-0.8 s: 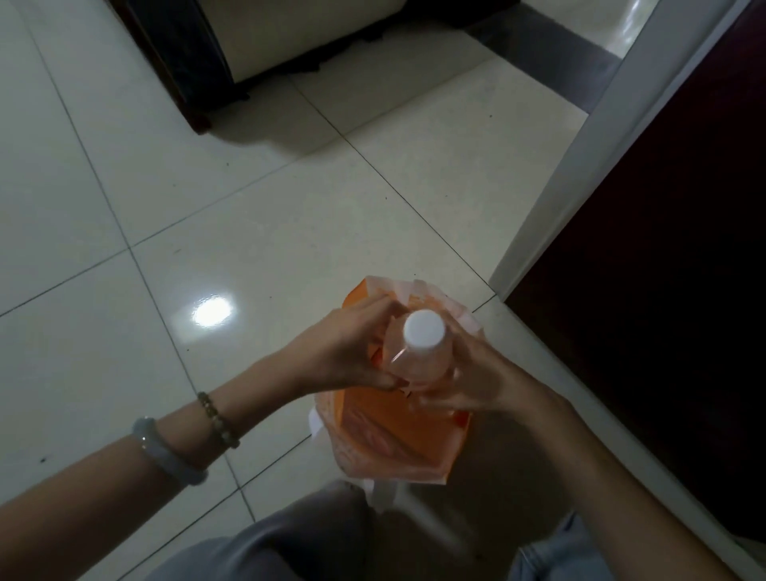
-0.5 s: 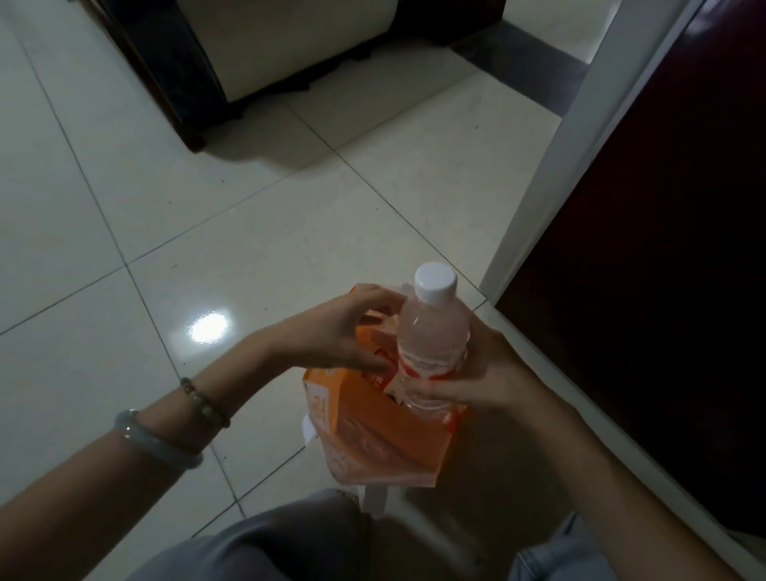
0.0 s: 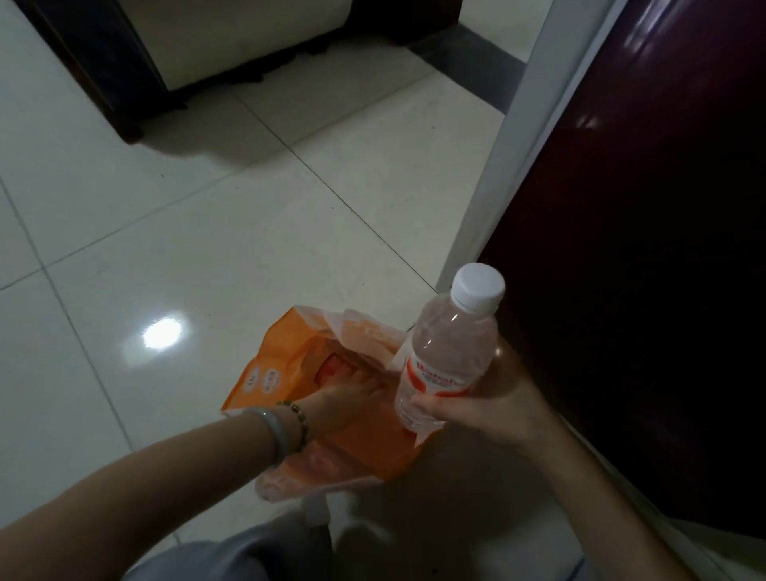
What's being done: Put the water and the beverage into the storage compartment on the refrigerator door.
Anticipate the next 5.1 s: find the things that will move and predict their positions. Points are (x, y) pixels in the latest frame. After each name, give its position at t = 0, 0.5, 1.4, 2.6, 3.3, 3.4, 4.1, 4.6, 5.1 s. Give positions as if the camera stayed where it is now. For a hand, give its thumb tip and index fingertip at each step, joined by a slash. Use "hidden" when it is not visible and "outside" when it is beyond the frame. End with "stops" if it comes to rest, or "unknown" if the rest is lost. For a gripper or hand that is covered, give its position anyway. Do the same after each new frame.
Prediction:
clear bottle with white cap: (446, 351) (446, 341) (406, 324) hidden hidden hidden hidden hidden hidden
water bottle with red cap and red label: (337, 371) (320, 386) (297, 309) hidden hidden hidden hidden hidden hidden
right hand: (413, 407)/(428, 329) (410, 403)/(428, 319) (369, 380)/(405, 285) unknown

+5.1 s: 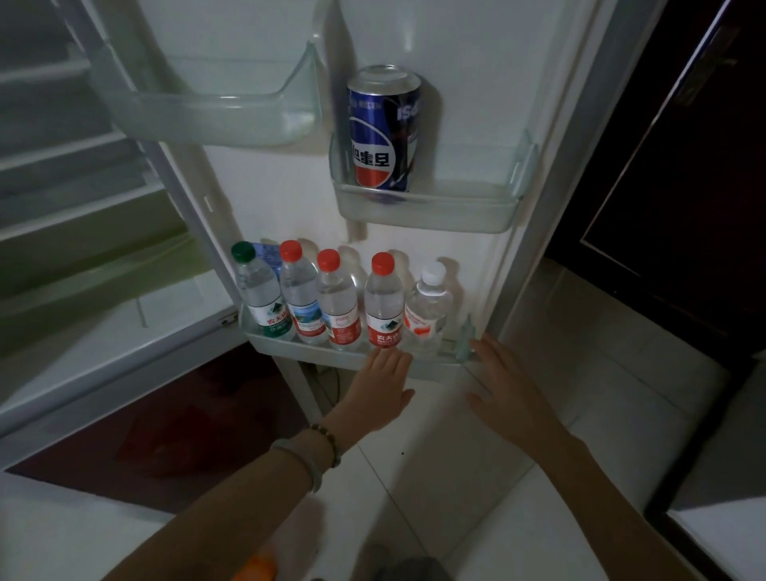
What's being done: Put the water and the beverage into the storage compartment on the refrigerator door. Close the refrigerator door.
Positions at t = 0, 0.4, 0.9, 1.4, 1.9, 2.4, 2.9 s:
dark red refrigerator door with white inner racks: (341, 150) (326, 183) (282, 307) outside outside outside outside
left hand: (417, 387)/(411, 352) (374, 422)/(380, 386) (252, 554)/(238, 485) outside outside outside outside
right hand: (467, 396)/(472, 339) (451, 456)/(457, 399) outside/(470, 542) outside outside outside outside

